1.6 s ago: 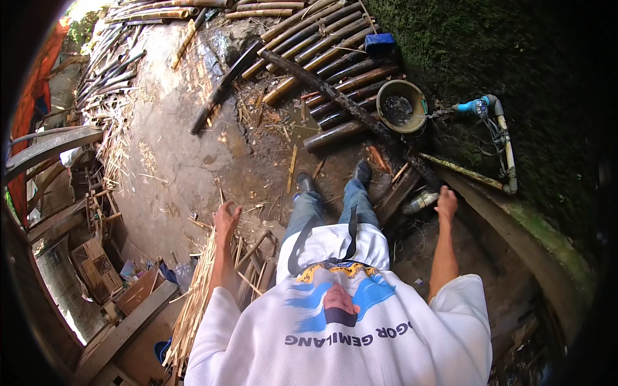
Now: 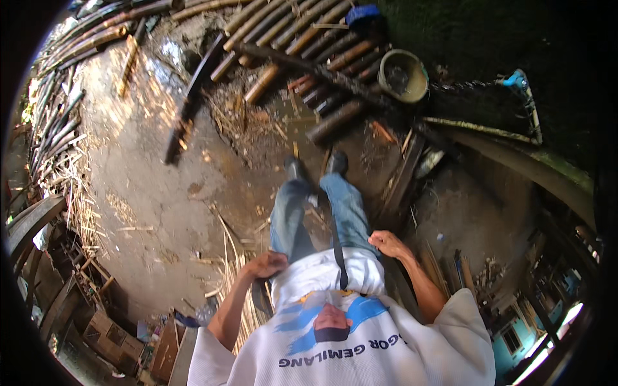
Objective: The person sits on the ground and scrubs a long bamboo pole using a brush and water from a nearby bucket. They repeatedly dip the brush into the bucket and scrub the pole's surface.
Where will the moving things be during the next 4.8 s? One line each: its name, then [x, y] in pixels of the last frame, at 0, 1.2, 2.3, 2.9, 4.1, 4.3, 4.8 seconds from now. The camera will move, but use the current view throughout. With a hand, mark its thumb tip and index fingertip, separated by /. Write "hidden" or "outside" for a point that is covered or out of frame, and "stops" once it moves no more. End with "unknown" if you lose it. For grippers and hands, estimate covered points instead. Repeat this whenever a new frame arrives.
long dark bamboo pole: [372, 98] [372, 98] [372, 98] [372, 98] [347, 102] [359, 115] [377, 116]
left hand: [286, 268]/[284, 268] [263, 300]/[269, 297] [241, 270]/[249, 270] [270, 238]/[270, 239] [306, 133]/[304, 120] [300, 127]/[303, 111] [292, 97]/[296, 76]
right hand: [368, 240]/[374, 246] [362, 261]/[358, 259] [386, 255]/[379, 266] [352, 240]/[356, 239] [342, 108]/[346, 91] [360, 124]/[365, 107] [400, 76]/[401, 78]

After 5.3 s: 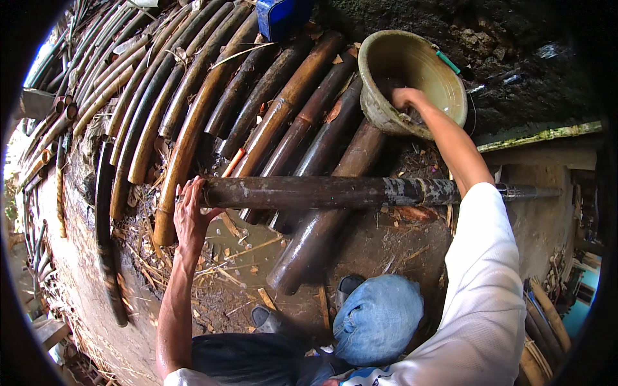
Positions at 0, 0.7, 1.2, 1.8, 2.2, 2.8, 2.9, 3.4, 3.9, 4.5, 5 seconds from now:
long dark bamboo pole: [377, 191] [385, 186] [348, 202] [376, 212] [399, 205] [403, 222] [406, 216] [403, 212] [408, 210] [403, 210] [371, 214]
olive plastic bucket: [410, 85] [410, 85] [410, 85] [410, 85] [410, 85] [449, 119] [459, 129] [432, 129] [438, 131] [430, 136] [430, 136]
pale fibrous scrubber: [398, 102] [398, 139] [282, 201] [267, 187] [441, 176] [456, 175] [463, 185] [427, 166] [410, 173] [428, 132] [411, 137]
left hand: [219, 210]/[201, 178] [175, 183]/[190, 174] [175, 205]/[198, 187] [202, 191]/[216, 183] [212, 187]/[207, 180] [213, 201]/[210, 204] [212, 195]/[210, 198] [205, 195]/[207, 196] [210, 192]/[211, 192] [199, 189]/[206, 189] [197, 193]/[211, 194]
right hand: [392, 104]/[388, 101] [401, 120]/[381, 107] [282, 213]/[264, 195] [266, 192]/[263, 175] [435, 150]/[460, 124] [454, 149]/[471, 147] [461, 164]/[476, 159] [433, 156]/[438, 144] [409, 157]/[430, 141] [428, 112]/[435, 111] [411, 131]/[406, 127]

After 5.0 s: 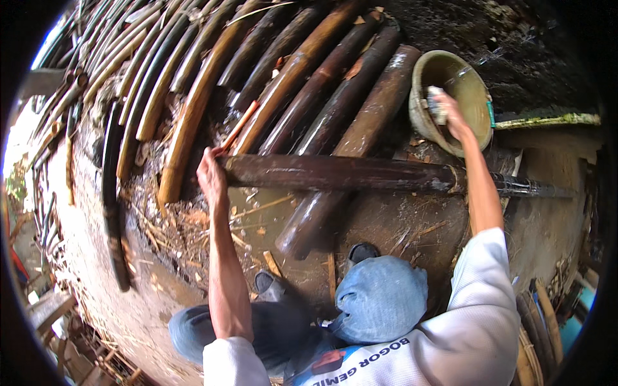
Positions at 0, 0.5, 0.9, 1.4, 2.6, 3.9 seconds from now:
long dark bamboo pole: [391, 176] [384, 171] [370, 179] [372, 180] [385, 176] [385, 175]
pale fibrous scrubber: [436, 104] [249, 154] [391, 173] [313, 167] [245, 167] [429, 168]
left hand: [207, 147]/[222, 149] [194, 150]/[230, 132] [198, 160]/[232, 139] [190, 159]/[225, 134] [217, 138]/[254, 144] [234, 151]/[247, 149]
right hand: [436, 98]/[432, 94] [246, 164]/[242, 139] [361, 167]/[366, 156] [296, 162]/[297, 152] [244, 183]/[240, 163] [414, 163]/[414, 149]

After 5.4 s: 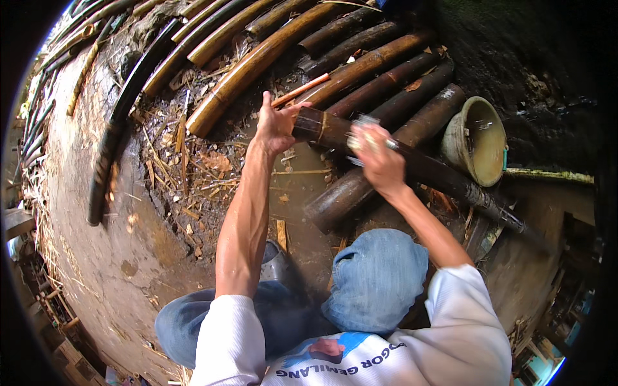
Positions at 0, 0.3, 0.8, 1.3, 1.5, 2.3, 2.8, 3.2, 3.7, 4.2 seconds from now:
long dark bamboo pole: [415, 164] [409, 160] [419, 167] [425, 160] [429, 170] [428, 173] [425, 169] [425, 168] [404, 190] [371, 168]
pale fibrous scrubber: [365, 138] [305, 113] [354, 141] [440, 167] [327, 116] [400, 157] [326, 119] [439, 174] [465, 211] [401, 178]
left hand: [264, 89]/[312, 102] [264, 90]/[313, 101] [289, 89]/[316, 103] [302, 98]/[306, 101] [304, 104]/[311, 118] [307, 110]/[319, 120] [289, 100]/[316, 108] [320, 106]/[321, 115] [225, 128]/[230, 127] [220, 159]/[223, 115]
right hand: [347, 143]/[344, 123] [309, 130]/[301, 111] [349, 158]/[336, 139] [422, 152]/[424, 144] [317, 130]/[319, 114] [384, 147]/[384, 134] [318, 140]/[317, 122] [427, 160]/[427, 152] [452, 197]/[452, 189] [387, 168]/[389, 156]

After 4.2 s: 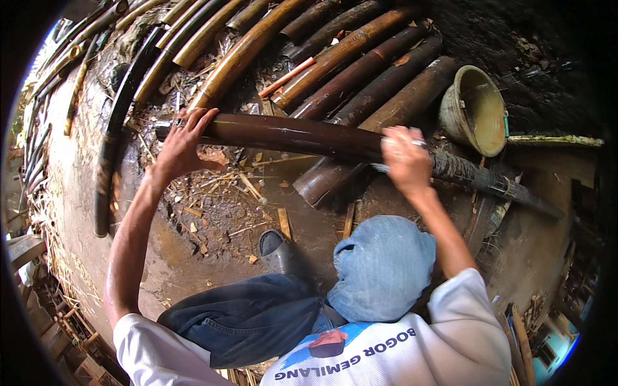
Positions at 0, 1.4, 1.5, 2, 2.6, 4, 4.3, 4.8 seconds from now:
long dark bamboo pole: [367, 146] [385, 155] [389, 156] [395, 142] [383, 138] [409, 142] [354, 138] [342, 146]
pale fibrous scrubber: [398, 152] [294, 133] [293, 127] [325, 124] [324, 124] [356, 115] [478, 132] [421, 124]
left hand: [214, 153]/[212, 109] [245, 161]/[244, 112] [248, 159]/[248, 109] [246, 135]/[250, 94] [235, 135]/[240, 105] [227, 130]/[229, 99] [218, 147]/[214, 109] [174, 141]/[193, 141]
right hand: [382, 143]/[383, 131] [339, 142]/[342, 132] [321, 139]/[325, 130] [307, 130]/[309, 114] [309, 126]/[310, 117] [337, 123]/[338, 112] [488, 119]/[480, 111] [443, 115]/[442, 115]

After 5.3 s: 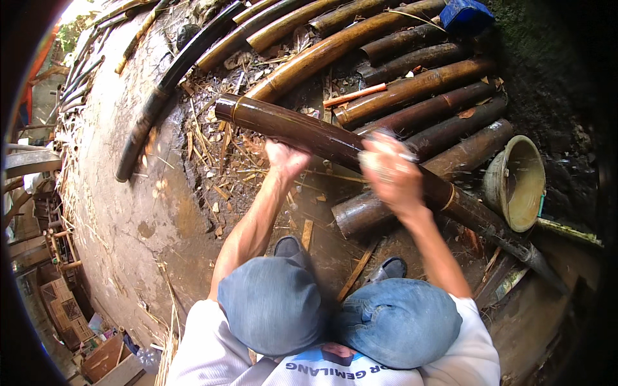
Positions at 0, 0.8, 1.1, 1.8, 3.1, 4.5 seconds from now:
long dark bamboo pole: [406, 174] [432, 185] [395, 189] [387, 180] [404, 169] [387, 172]
pale fibrous scrubber: [384, 154] [393, 154] [486, 238] [441, 203] [362, 130] [435, 199]
left hand: [263, 125]/[293, 111] [361, 153]/[374, 135] [259, 135]/[270, 114] [267, 133]/[277, 110] [287, 123]/[307, 82] [285, 120]/[299, 98]
right hand: [366, 164]/[369, 141] [380, 151]/[393, 129] [485, 229]/[488, 222] [431, 196]/[439, 186] [353, 136]/[359, 118] [429, 187]/[432, 173]

